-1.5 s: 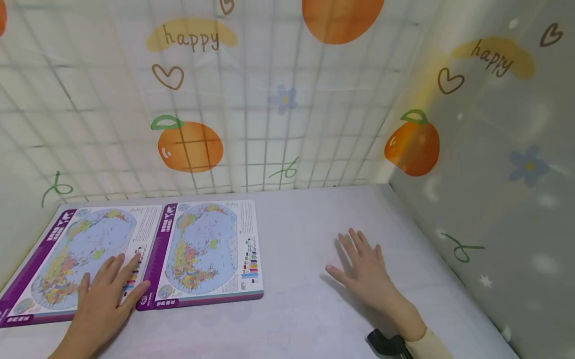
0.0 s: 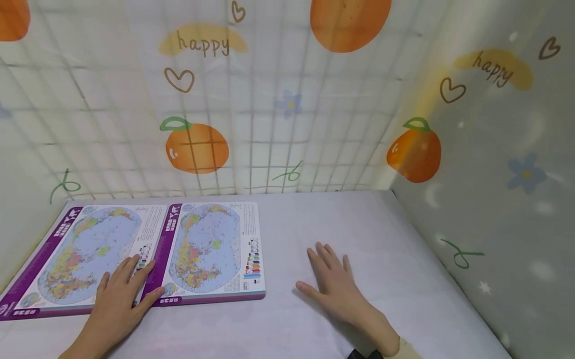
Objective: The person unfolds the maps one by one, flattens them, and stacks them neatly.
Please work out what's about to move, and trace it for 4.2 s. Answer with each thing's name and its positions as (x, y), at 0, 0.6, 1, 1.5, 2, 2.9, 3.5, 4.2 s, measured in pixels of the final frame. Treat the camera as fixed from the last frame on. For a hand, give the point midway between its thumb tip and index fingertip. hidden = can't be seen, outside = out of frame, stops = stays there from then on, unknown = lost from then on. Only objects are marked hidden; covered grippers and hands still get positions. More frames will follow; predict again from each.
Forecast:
right hand: (321, 262) (309, 264) (296, 263) (287, 260) (274, 259) stops

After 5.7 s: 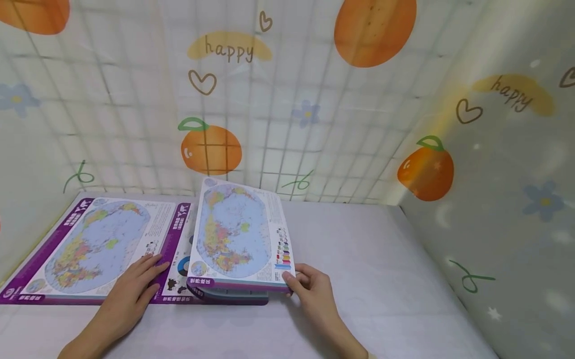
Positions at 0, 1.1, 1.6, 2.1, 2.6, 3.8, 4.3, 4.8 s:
purple-edged folding world map: (234, 239) (253, 237) (260, 236) (269, 240) (274, 240) (282, 243) (285, 244) (289, 247)
right hand: (302, 266) (334, 264) (347, 265) (367, 266) (380, 264) (407, 269) (417, 270) (428, 270)

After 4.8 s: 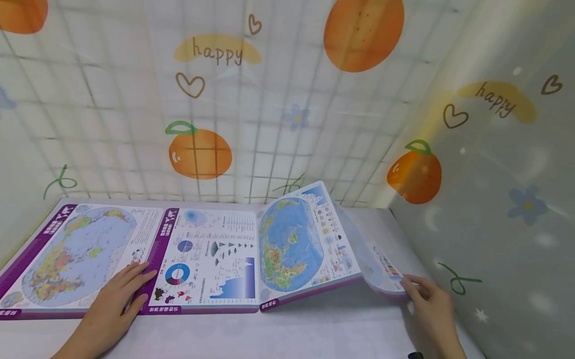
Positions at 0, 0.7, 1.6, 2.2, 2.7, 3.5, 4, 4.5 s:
left hand: (179, 278) (178, 278) (178, 278) (178, 278) (177, 276) (167, 272) (156, 265) (141, 262)
right hand: (418, 272) (438, 275) (435, 284) (431, 279) (407, 270) (341, 263) (303, 264) (278, 265)

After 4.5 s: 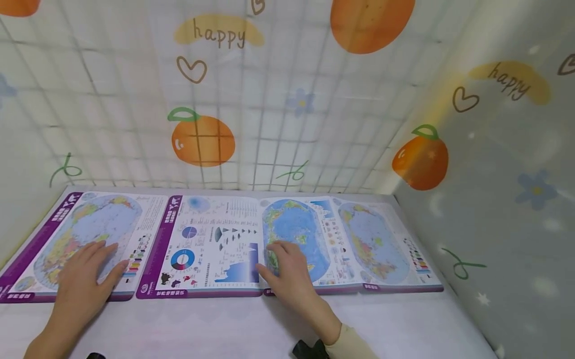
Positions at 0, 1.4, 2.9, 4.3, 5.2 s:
left hand: (148, 250) (113, 249) (63, 258) (65, 258) (59, 257)
right hand: (282, 252) (232, 262) (180, 283) (152, 295) (159, 292)

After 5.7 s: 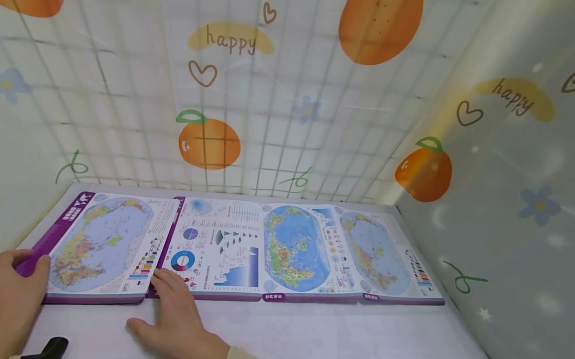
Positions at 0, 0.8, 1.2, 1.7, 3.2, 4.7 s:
purple-edged folding world map: (98, 244) (108, 245) (117, 246) (130, 246) (160, 247) (187, 248)
left hand: (62, 252) (70, 250) (78, 248) (89, 249) (128, 253) (156, 261)
right hand: (165, 292) (178, 291) (186, 292) (198, 291) (229, 292) (256, 291)

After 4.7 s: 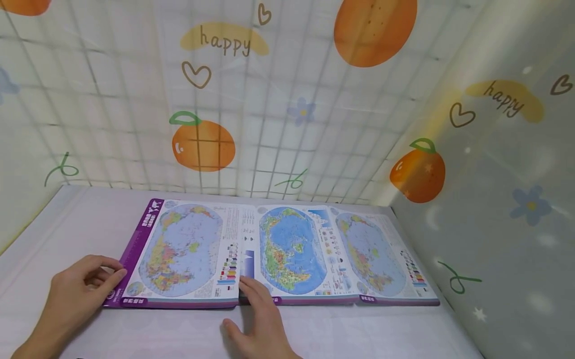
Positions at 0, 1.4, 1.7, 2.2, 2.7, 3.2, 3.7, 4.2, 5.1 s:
purple-edged folding world map: (181, 251) (198, 248) (199, 248) (200, 247) (199, 247) (199, 247) (199, 247) (199, 245) (212, 239)
left hand: (150, 265) (169, 277) (169, 265) (171, 259) (172, 261) (173, 261) (172, 260) (172, 261) (174, 265)
right hand: (253, 295) (269, 288) (271, 286) (271, 285) (272, 278) (269, 281) (269, 283) (270, 284) (286, 276)

